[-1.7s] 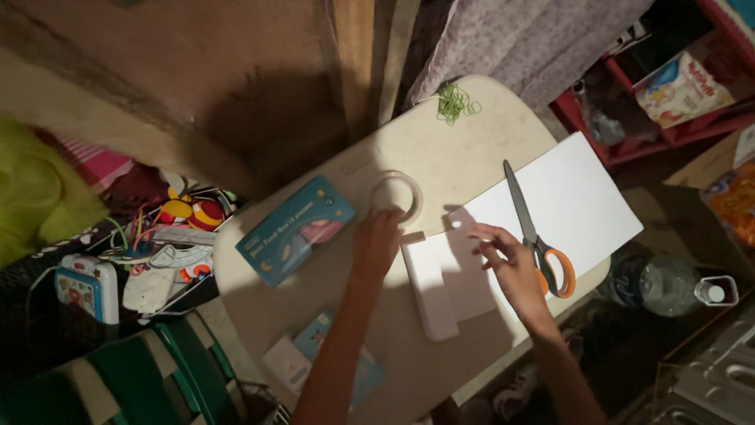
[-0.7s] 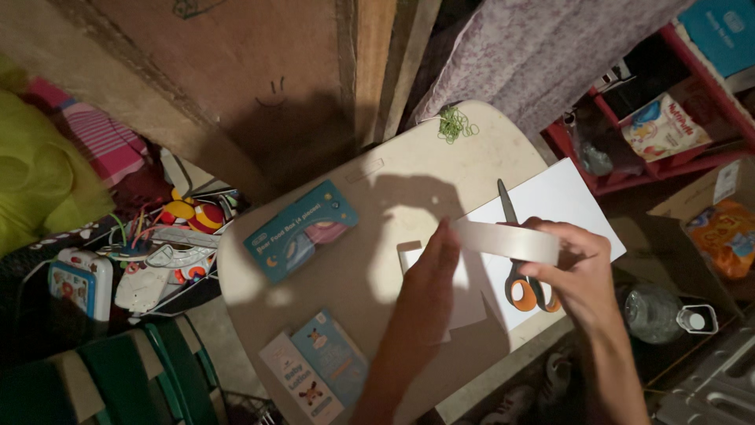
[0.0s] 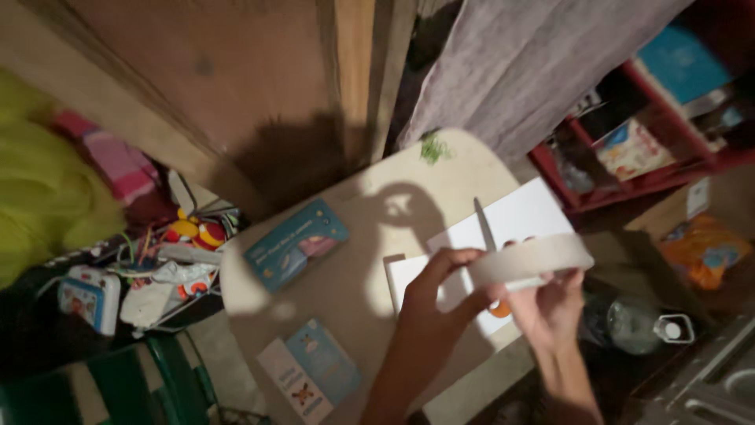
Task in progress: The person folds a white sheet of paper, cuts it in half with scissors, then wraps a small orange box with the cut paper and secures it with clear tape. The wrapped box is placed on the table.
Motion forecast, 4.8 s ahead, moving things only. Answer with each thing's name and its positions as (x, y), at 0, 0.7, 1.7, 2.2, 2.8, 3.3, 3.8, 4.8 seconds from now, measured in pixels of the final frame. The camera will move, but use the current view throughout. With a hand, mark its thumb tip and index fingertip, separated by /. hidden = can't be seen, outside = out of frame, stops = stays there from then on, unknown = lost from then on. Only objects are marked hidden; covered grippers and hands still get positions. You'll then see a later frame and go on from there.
roll of clear tape: (528, 261) (591, 416) (559, 393) (527, 399) outside (466, 392) (374, 330) (354, 323)
left hand: (500, 288)/(485, 257) outside outside/(543, 396) outside/(496, 380) outside (397, 369)/(400, 364) (331, 298)/(331, 290) (305, 246)/(296, 228)
right hand: (584, 273)/(538, 242) (622, 400)/(607, 397) outside/(568, 351) outside/(527, 352) (527, 401)/(485, 352) (445, 311)/(429, 314) (380, 326)/(357, 323) (371, 323)/(360, 327)

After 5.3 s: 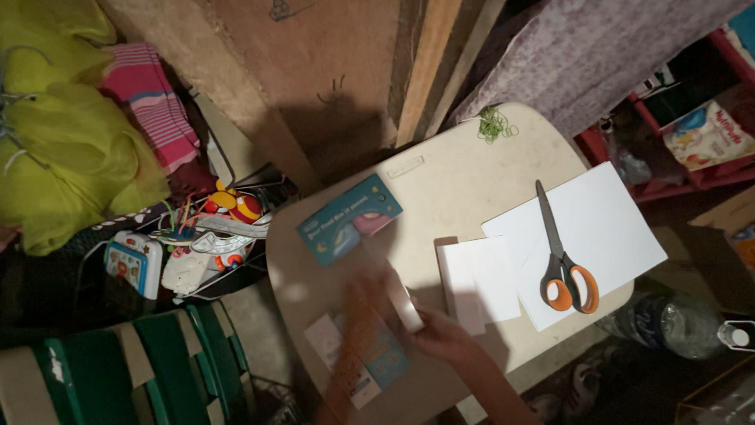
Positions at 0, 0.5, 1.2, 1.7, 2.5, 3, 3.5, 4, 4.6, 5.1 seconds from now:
roll of clear tape: (402, 301) (402, 295) (398, 293) (399, 289) (398, 292) (417, 303) (431, 305) (434, 310) (432, 302) (422, 296)
scissors with orange and black handles: (558, 253) (558, 253) (563, 240) (495, 234) (433, 219) (439, 262) (471, 274) (465, 294) (467, 284) (430, 240)
left hand: (379, 276)/(358, 257) (393, 277)/(401, 267) (379, 274)/(381, 266) (384, 269)/(388, 266) (385, 271)/(391, 268) (399, 283)/(402, 280) (403, 271)/(402, 273) (399, 255)/(391, 246) (399, 258)/(399, 246) (385, 211)/(373, 188)
right hand: (416, 300)/(402, 305) (477, 321)/(464, 316) (576, 275)/(580, 259) (535, 264)/(512, 225) (462, 236)/(465, 225) (433, 314)/(433, 292) (443, 324)/(459, 318) (443, 336)/(456, 333) (447, 319)/(451, 320) (430, 284)/(430, 265)

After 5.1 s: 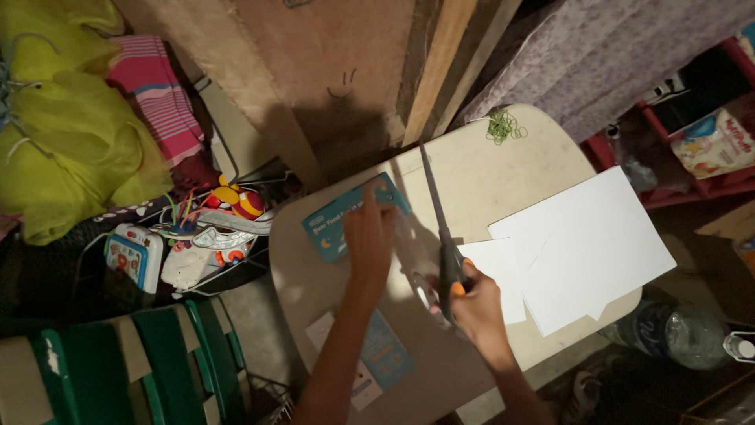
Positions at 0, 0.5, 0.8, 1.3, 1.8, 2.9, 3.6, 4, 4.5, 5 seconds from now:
roll of clear tape: (429, 300) (425, 294) (428, 296) (429, 294) (426, 285) (412, 287) (414, 288) (418, 301) (422, 317) (447, 284)
scissors with orange and black handles: (446, 243) (442, 239) (442, 239) (446, 240) (444, 251) (498, 232) (494, 225) (509, 231) (467, 295) (498, 248)
left hand: (393, 211)/(381, 188) (393, 214)/(370, 165) (398, 211)/(372, 153) (401, 219)/(357, 176) (418, 259)/(396, 250) (410, 270)/(415, 275) (411, 270)/(416, 276) (414, 285)/(421, 291) (396, 295)/(395, 287) (393, 262)/(408, 266)
right hand: (439, 288)/(438, 268) (432, 283)/(431, 271) (435, 284)/(434, 269) (434, 282)/(433, 271) (437, 281)/(436, 281) (526, 254)/(546, 241) (519, 242)/(532, 231) (525, 281)/(525, 260) (436, 335)/(448, 333) (466, 301)/(470, 294)

